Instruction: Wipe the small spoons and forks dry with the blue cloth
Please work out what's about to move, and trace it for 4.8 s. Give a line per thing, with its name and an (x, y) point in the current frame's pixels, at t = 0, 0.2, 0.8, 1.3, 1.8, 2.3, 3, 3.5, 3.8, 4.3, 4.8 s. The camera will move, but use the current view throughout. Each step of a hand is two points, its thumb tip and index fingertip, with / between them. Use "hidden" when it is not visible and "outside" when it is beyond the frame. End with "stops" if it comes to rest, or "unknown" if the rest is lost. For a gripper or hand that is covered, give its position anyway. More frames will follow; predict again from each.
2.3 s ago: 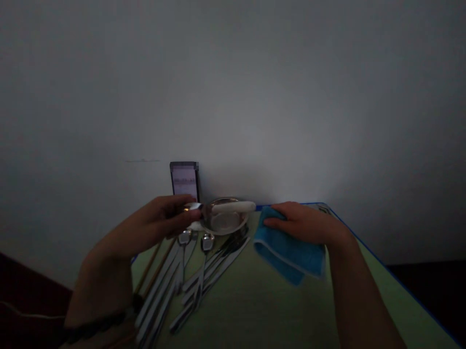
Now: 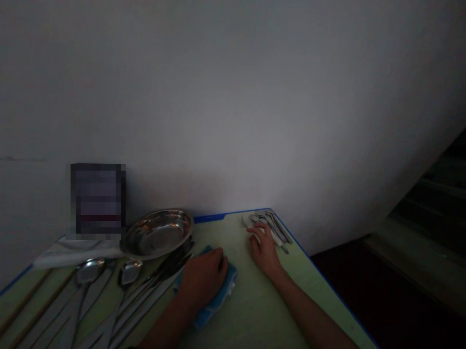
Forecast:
blue cloth: (215, 291) (217, 291) (216, 291) (216, 289) (215, 288) (218, 291) (183, 267) (199, 272) (194, 255) (197, 258) (233, 253)
small white-handled utensil: (251, 231) (249, 234) (256, 222) (260, 226) (258, 224) (258, 231) stops
small steel spoon: (119, 304) (119, 304) (119, 304) (119, 304) (119, 304) (119, 304) (118, 309) (114, 319) (115, 320) (118, 320) (150, 329)
left hand: (226, 258)/(222, 265) (227, 259)/(222, 267) (226, 259)/(222, 267) (225, 260)/(222, 267) (226, 260)/(222, 266) (221, 270)/(220, 260) (128, 295)/(116, 308) (122, 308)/(114, 317) (139, 315)/(151, 304) (134, 313)/(129, 320) (165, 295)/(164, 310)
right hand: (256, 240)/(248, 233) (258, 241)/(248, 230) (261, 235)/(251, 223) (265, 227)/(263, 220) (263, 233)/(258, 224) (231, 263)/(224, 248) (191, 289)/(191, 262) (214, 270)/(207, 256) (209, 268)/(200, 251) (213, 265)/(205, 251) (240, 250)/(242, 247)

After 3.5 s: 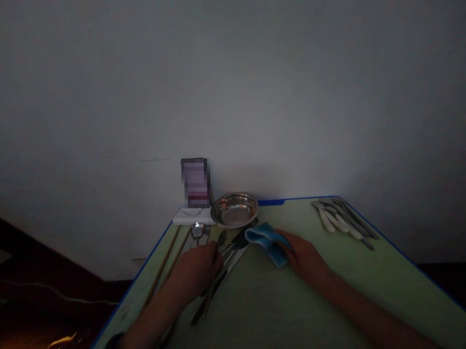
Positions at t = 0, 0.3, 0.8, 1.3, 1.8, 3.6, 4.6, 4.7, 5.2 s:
blue cloth: (268, 242) (261, 229) (265, 231) (299, 232) (299, 221) (302, 246) (297, 234) (299, 231) (307, 244)
small steel spoon: (216, 260) (217, 260) (219, 260) (239, 272) (256, 260) (275, 254) (282, 254) (276, 246) (279, 243)
left hand: (219, 254)/(215, 259) (231, 262)/(236, 257) (227, 259)/(225, 263) (246, 253)/(246, 264) (266, 247)/(266, 257) (276, 258)/(279, 274) (278, 267)/(278, 278) (275, 264)/(273, 272) (277, 265)/(277, 280)
right hand: (282, 244)/(273, 231) (276, 242)/(266, 226) (280, 239)/(272, 227) (307, 231)/(308, 228) (308, 239)/(301, 227) (301, 235)/(287, 233) (302, 235)/(300, 228) (308, 233)/(307, 228) (309, 229)/(299, 230)

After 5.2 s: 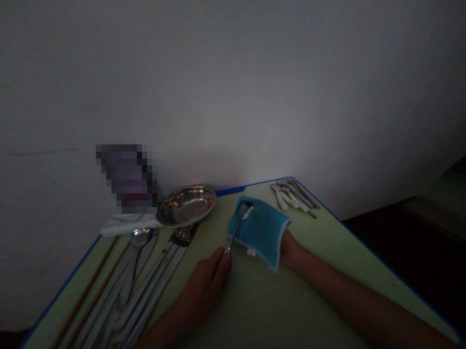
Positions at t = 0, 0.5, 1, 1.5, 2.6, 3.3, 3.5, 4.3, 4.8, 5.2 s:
blue cloth: (259, 231) (247, 224) (253, 225) hidden (247, 230) (250, 225) stops
small steel spoon: (234, 236) (242, 251) (243, 249) (237, 239) (240, 252) (245, 250) (246, 252) (241, 245) stops
left hand: (231, 259)/(232, 273) (239, 270)/(241, 278) (237, 269)/(238, 280) (233, 256)/(233, 272) (237, 271)/(238, 282) (234, 281)/(238, 285) (240, 281)/(240, 288) (234, 264)/(233, 279) stops
right hand: (261, 215)/(252, 217) (262, 214)/(255, 215) (267, 210)/(259, 209) unknown

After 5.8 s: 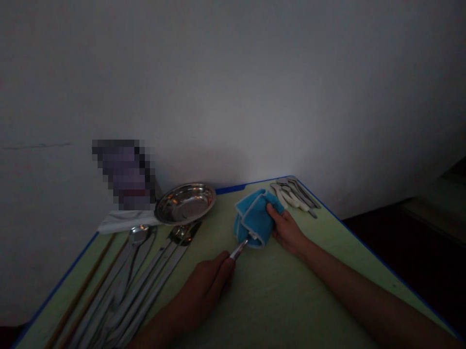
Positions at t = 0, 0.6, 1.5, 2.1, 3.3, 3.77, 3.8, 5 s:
blue cloth: (257, 217) (255, 224) (243, 237) (247, 229) (251, 224) (244, 238) (244, 238) (251, 227)
small steel spoon: (246, 241) (242, 243) (248, 236) (248, 239) (245, 245) (225, 246) (225, 246) (245, 248)
left hand: (233, 263)/(233, 279) (229, 260)/(229, 276) (237, 270)/(236, 283) (239, 269)/(233, 288) (236, 267)/(228, 286) (225, 251)/(221, 270) (225, 251)/(222, 270) (234, 270)/(236, 283)
right hand: (267, 206)/(260, 208) (261, 215)/(257, 215) (250, 228)/(244, 227) (254, 219)/(250, 217) (257, 216)/(254, 211) (254, 237)/(249, 218) (253, 237)/(249, 218) (258, 212)/(254, 209)

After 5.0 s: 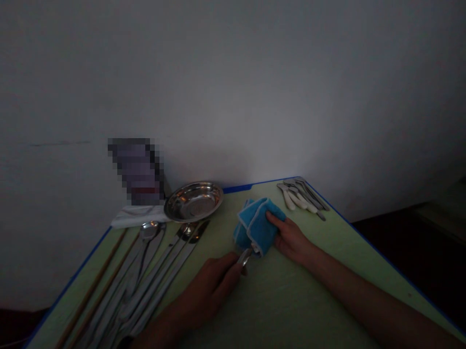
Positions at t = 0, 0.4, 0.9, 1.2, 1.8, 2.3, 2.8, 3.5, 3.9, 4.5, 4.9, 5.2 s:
blue cloth: (258, 226) (258, 230) (253, 236) (252, 237) (252, 239) (254, 234) (253, 243) stops
left hand: (243, 269)/(244, 281) (251, 279)/(244, 292) (250, 279)/(244, 291) (251, 278)/(243, 293) (250, 279)/(245, 290) (251, 278)/(243, 291) (250, 278)/(245, 290) (249, 279)/(242, 291) stops
right hand: (266, 212)/(262, 209) (264, 218)/(261, 212) (266, 218)/(260, 217) (261, 224)/(256, 218) (262, 222)/(258, 218) (275, 210)/(268, 209) (266, 214)/(259, 219) (263, 218)/(260, 221) stops

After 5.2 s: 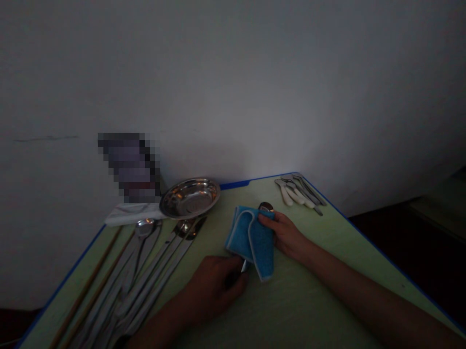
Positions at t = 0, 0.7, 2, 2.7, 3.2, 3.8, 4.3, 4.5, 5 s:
blue cloth: (252, 238) (252, 240) (251, 241) (257, 227) (252, 237) (250, 237) (261, 226) (257, 241) (263, 225)
small steel spoon: (254, 239) (253, 241) (253, 241) (246, 240) (250, 236) (248, 234) (239, 228) (240, 233) (248, 237)
left hand: (243, 277)/(236, 288) (240, 279)/(236, 288) (242, 279)/(236, 289) (227, 262)/(228, 274) (238, 262)/(242, 270) (234, 258)/(240, 267) (209, 239)/(219, 259) (209, 233)/(215, 258) (230, 260)/(230, 290)
right hand: (260, 217)/(258, 219) (259, 218)/(258, 220) (259, 217)/(257, 219) (266, 209)/(265, 206) (261, 215)/(256, 220) (260, 216)/(256, 219) (266, 212)/(264, 204) (258, 224)/(255, 215) (270, 206)/(263, 211)

